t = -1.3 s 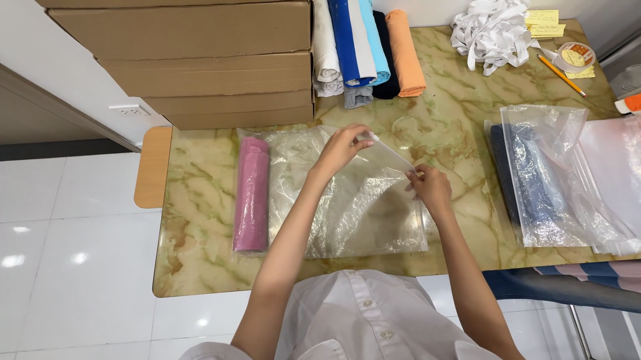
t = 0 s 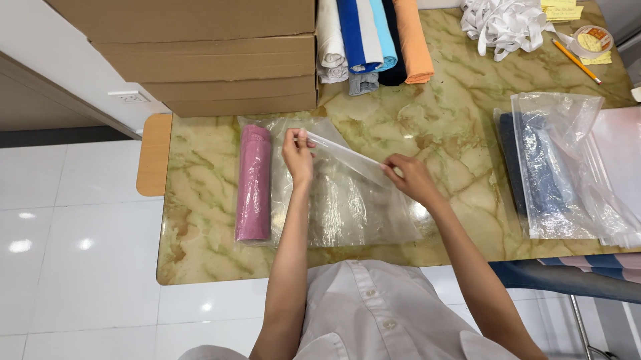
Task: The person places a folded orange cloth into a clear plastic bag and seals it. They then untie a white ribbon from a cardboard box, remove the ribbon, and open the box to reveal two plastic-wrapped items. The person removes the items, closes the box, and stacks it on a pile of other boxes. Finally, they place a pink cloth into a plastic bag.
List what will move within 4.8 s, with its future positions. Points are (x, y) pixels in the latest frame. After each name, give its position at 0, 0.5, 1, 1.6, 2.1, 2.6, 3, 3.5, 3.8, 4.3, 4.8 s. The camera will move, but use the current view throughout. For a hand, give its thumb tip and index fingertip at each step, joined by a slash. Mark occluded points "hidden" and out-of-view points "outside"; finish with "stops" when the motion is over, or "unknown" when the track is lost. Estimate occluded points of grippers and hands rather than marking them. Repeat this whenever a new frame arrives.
clear plastic zip bag: (329, 188) (325, 183) (328, 183) (318, 175) (317, 176) (310, 178) (316, 170) (311, 171) (315, 173) (322, 170) (334, 175)
rolled pink cloth: (254, 183) (254, 183) (254, 183) (254, 183) (254, 183) (254, 183) (254, 183) (233, 176) (244, 177) (265, 171) (288, 170)
left hand: (300, 130)/(307, 134) (260, 136)/(268, 137) (333, 141)/(327, 146) (368, 156)/(367, 146) (351, 152)/(357, 152) (325, 142)/(330, 151) (342, 130)/(362, 131) (245, 162)/(233, 150) (225, 164)/(227, 167) (247, 158)/(248, 163) (266, 151)/(268, 155)
right hand: (383, 167)/(386, 170) (424, 180)/(427, 185) (417, 182)/(421, 189) (374, 170)/(376, 164) (403, 154)/(409, 153) (395, 157)/(390, 155) (353, 144)/(351, 138) (346, 137)/(325, 151) (352, 156)/(334, 159) (336, 154)/(321, 165) (306, 165)/(308, 157)

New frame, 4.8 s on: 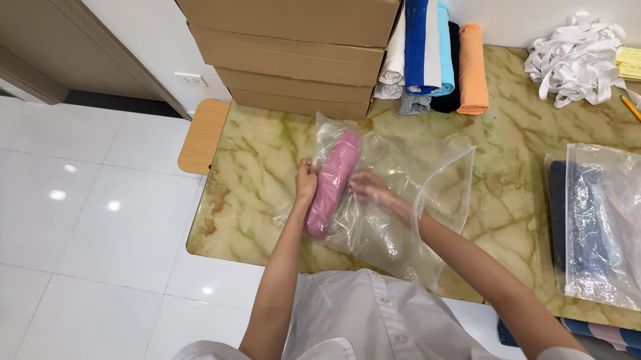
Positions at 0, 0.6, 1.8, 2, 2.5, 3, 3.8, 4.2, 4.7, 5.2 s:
clear plastic zip bag: (377, 198) (383, 198) (386, 189) (385, 190) (372, 181) (372, 183) (369, 192) stops
rolled pink cloth: (333, 184) (334, 187) (383, 183) (384, 185) (423, 179) (465, 189) (486, 166) (490, 153) (497, 142) (513, 92)
left hand: (315, 161)/(314, 165) (320, 159)/(325, 169) (322, 162)/(317, 174) (318, 161)/(313, 172) (306, 160)/(299, 169) (304, 155)/(294, 164) (409, 146)/(404, 144) (540, 156)/(481, 133) (533, 150)/(482, 129) (533, 97)/(486, 85)
right hand: (351, 182)/(353, 174) (352, 175)/(354, 173) (381, 166)/(388, 169) (383, 171)/(390, 174) (418, 152)/(428, 162) (459, 171)/(474, 175) (484, 142)/(496, 148) (496, 134)/(492, 145) (511, 132)/(491, 136) (506, 128)/(502, 126)

